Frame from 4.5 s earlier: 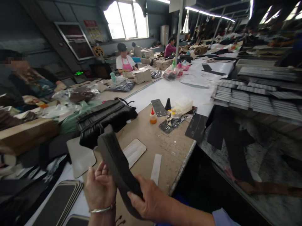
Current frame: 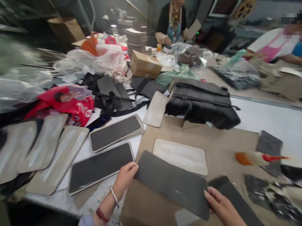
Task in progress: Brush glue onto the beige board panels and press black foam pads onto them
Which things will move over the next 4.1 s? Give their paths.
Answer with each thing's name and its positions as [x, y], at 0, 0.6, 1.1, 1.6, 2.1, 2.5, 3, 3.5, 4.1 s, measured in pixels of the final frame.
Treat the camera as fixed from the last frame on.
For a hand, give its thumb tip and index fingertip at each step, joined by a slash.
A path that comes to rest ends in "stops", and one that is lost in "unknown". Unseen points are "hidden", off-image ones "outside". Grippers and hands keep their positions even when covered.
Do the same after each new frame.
black foam pad: [172, 183] [180, 156] [179, 157] [182, 158] [179, 156] [180, 157] [178, 156] stops
left hand: [141, 166]/[140, 172] [157, 153]/[156, 159] [156, 153]/[155, 158] [156, 153]/[155, 157] [157, 153]/[155, 158] [155, 153]/[153, 156] [177, 157]/[177, 146] [175, 156]/[175, 146] [192, 169]/[190, 153]

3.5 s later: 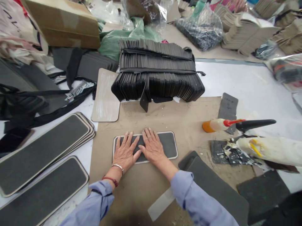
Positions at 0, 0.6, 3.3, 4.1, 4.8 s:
stack of foam-padded beige panels: [45, 153] [45, 153] [45, 153] [43, 150] [50, 147]
black foam pad: [145, 148] [144, 149] [74, 191] [37, 200] [37, 200]
beige board panel: [145, 148] [145, 148] [68, 196] [37, 201] [37, 201]
left hand: [139, 150]/[139, 137] [157, 159]/[154, 141] outside outside [9, 183]/[4, 179]
right hand: [144, 144]/[147, 131] [161, 139]/[162, 128] [103, 162]/[114, 153] [82, 133]/[88, 128] [89, 127]/[93, 123]

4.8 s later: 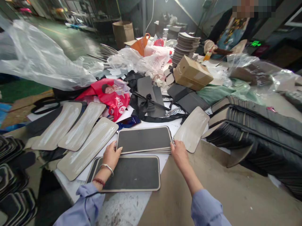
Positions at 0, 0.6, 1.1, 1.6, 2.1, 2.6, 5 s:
beige board panel: [192, 129] [193, 128] [194, 128] [200, 171] [220, 193] [231, 209] [231, 206]
right hand: [173, 144]/[174, 142] [187, 150]/[186, 150] [187, 148]/[184, 150] [229, 218]/[219, 211] outside [209, 159]/[210, 162] outside

